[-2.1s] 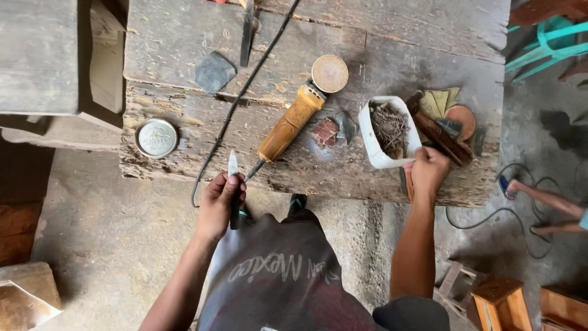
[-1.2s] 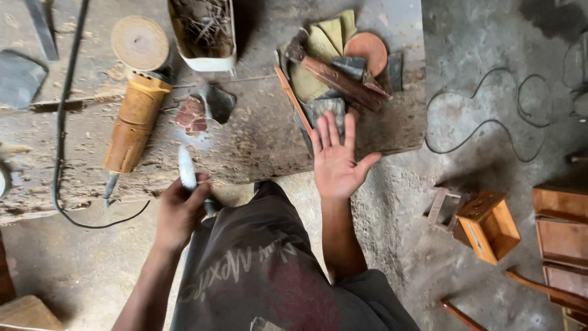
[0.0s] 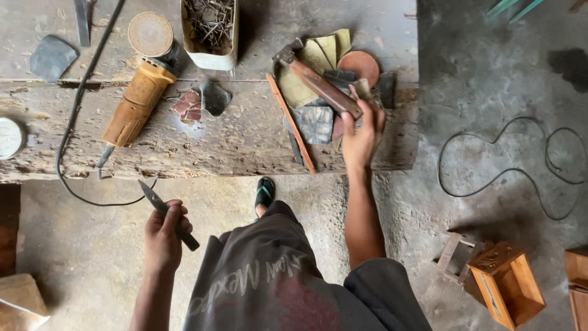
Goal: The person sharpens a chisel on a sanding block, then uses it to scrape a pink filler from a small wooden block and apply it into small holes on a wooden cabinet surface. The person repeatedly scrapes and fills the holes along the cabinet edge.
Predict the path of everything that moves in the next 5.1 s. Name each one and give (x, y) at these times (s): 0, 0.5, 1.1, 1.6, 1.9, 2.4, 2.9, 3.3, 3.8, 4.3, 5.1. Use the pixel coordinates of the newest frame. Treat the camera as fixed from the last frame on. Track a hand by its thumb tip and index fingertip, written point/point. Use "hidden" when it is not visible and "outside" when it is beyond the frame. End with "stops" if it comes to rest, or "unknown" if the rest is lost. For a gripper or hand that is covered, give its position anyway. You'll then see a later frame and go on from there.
flat steel chisel blade: (168, 215) (215, 211) hidden hidden hidden hidden hidden hidden (357, 77) (399, 92) (327, 152)
wooden-handled hammer: (319, 83) (386, 84) stops
square dark sandpaper piece with pale backing: hidden (339, 63) (339, 63) (339, 63) (293, 99) (282, 120) (328, 90) outside (436, 36) (457, 88) (292, 144)
left hand: (174, 206)/(178, 201) (213, 201)/(222, 199) (305, 106)/(296, 95) (284, 125)/(282, 124) (294, 114)/(291, 115) (312, 124)/(310, 115) (318, 140)/(324, 124) (318, 130)/(325, 110) (368, 87)/(359, 94) (411, 100)/(410, 103) (327, 156)/(334, 162)
right hand: (344, 111)/(359, 98) (299, 123)/(308, 105) (391, 165)/(392, 157) (388, 170)/(387, 162) (367, 171)/(366, 163) (373, 186)/(372, 177) (370, 153)/(367, 145) (370, 144)/(370, 133) (401, 101)/(398, 82) (434, 114)/(433, 114) (343, 158)/(329, 148)

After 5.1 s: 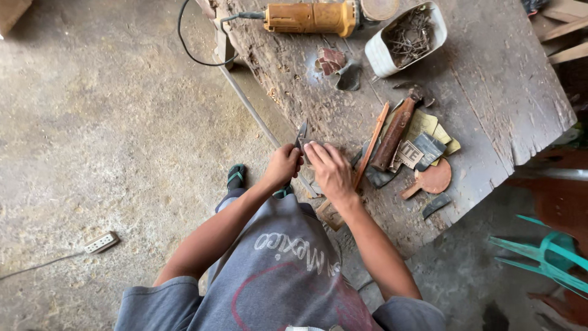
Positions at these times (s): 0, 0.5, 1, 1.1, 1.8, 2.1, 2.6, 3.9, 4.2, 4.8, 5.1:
flat steel chisel blade: (300, 143) (298, 132) (296, 131) (298, 127) (296, 133) (316, 131) (330, 139) (333, 112) (328, 108) (332, 103) (330, 102)
square dark sandpaper piece with pale backing: (311, 147) (308, 139) (307, 142) (307, 135) (304, 130) (338, 142) (343, 142) (355, 115) (350, 108) (354, 102) (347, 104)
left hand: (298, 147)/(300, 155) (295, 143)/(295, 148) (295, 142)/(294, 146) (295, 142)/(294, 146) (295, 146)/(294, 149) (313, 140)/(315, 152) (325, 141)/(326, 159) (329, 119)/(330, 135) (325, 119)/(325, 134) stops
right hand: (315, 158)/(308, 143) (309, 156)/(299, 138) (311, 154)/(298, 136) (308, 150)/(299, 134) (310, 137)/(300, 121) (349, 146)/(343, 132) (345, 149)/(335, 135) (346, 121)/(340, 104) (344, 115)/(337, 93) stops

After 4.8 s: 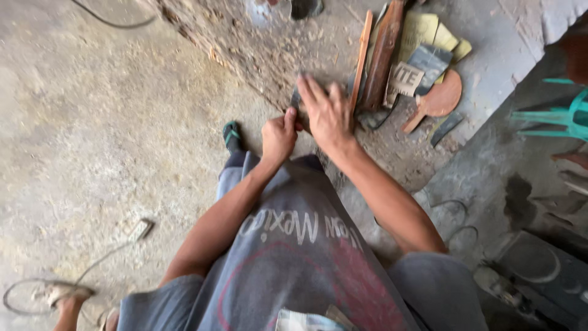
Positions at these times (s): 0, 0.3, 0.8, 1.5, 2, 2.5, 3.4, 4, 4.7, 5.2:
flat steel chisel blade: (297, 96) (291, 94) (292, 97) (288, 110) (290, 120) (315, 128) (311, 128) (260, 154) (248, 154) (297, 161)
square dark sandpaper piece with pale backing: (307, 92) (295, 94) (291, 105) (299, 122) (334, 127) (373, 162) (415, 156) (332, 140) (347, 32) (347, 32)
left hand: (292, 113)/(298, 131) (291, 110)/(297, 128) (289, 110)/(296, 126) (281, 117)/(288, 133) (282, 121)/(291, 140) (309, 135)/(308, 150) (301, 130)/(302, 143) (257, 155)/(261, 159) (241, 150)/(250, 144) (247, 125)/(255, 126)
right hand: (319, 105)/(301, 85) (316, 104)/(299, 84) (311, 104)/(294, 84) (301, 110)/(287, 89) (320, 102)/(310, 92) (355, 139)/(347, 120) (384, 113)/(389, 104) (318, 106)/(320, 106) (271, 139)/(265, 126) (307, 170)/(309, 172)

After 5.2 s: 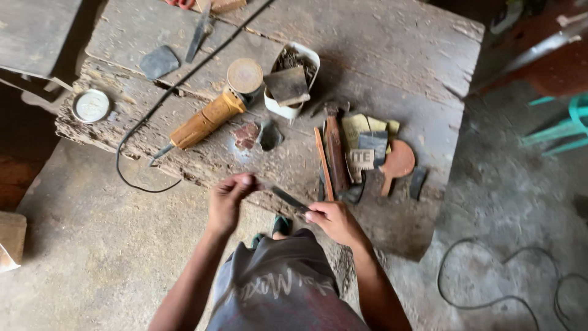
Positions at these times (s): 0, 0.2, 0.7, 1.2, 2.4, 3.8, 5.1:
flat steel chisel blade: (287, 198) (307, 144) (323, 155) (323, 155) (323, 155) hidden hidden
steel blade with pink-stained tip: (198, 35) (198, 35) (198, 35) (214, 86) (369, 243) outside outside
small wooden block with pink filler: (223, 4) (223, 4) (223, 4) (223, 4) (185, 90) outside outside
left hand: (246, 178)/(253, 178) (182, 165)/(193, 174) (185, 142)/(188, 138) (224, 106)/(216, 103) (195, 111)/(163, 78) outside outside
right hand: (309, 213)/(312, 215) (319, 180)/(318, 177) (323, 159)/(334, 140) (352, 214)/(363, 197) (363, 240)/(355, 234) outside outside

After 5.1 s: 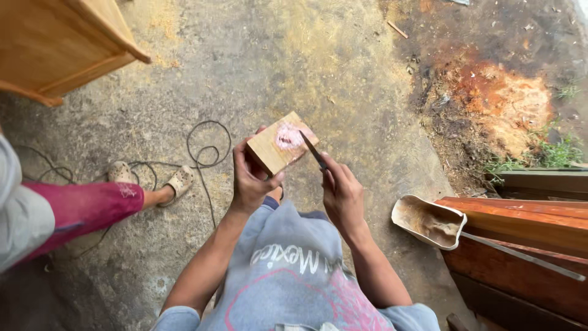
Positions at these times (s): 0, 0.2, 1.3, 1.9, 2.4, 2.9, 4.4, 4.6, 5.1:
steel blade with pink-stained tip: (314, 154) (324, 109) outside outside outside outside outside outside outside
small wooden block with pink filler: (282, 143) (293, 95) outside outside outside outside outside outside outside
left hand: (283, 177)/(256, 139) (295, 129)/(262, 96) outside outside outside outside outside outside outside
right hand: (328, 177)/(327, 156) (335, 133)/(334, 110) outside outside outside outside outside outside outside

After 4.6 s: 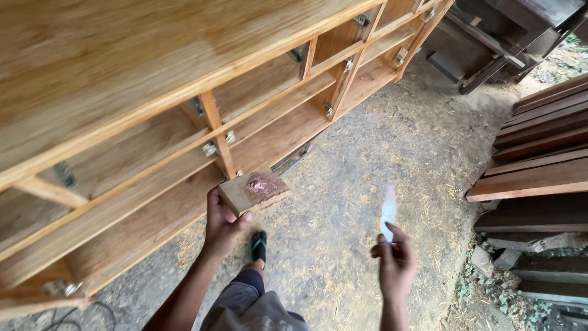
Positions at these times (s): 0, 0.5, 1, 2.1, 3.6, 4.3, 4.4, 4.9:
steel blade with pink-stained tip: (388, 216) (418, 87) outside (374, 4) (367, 17) (339, 31) (361, 34) (386, 19)
small wooden block with pink filler: (253, 190) (239, 80) (249, 29) (253, 23) (255, 24) (258, 24) (257, 27) (260, 30)
left hand: (251, 213)/(231, 182) (240, 114)/(198, 75) (277, 54)/(216, 41) (287, 55)/(236, 25) (290, 58)/(238, 20) (292, 58)/(238, 19) (291, 60)/(238, 23) (292, 64)/(239, 29)
right hand: (380, 239)/(386, 226) (413, 108)/(419, 96) outside (347, 15)/(347, 8) (342, 26)/(342, 20) (334, 31)/(332, 29) (337, 31)/(337, 27) (361, 16)/(362, 15)

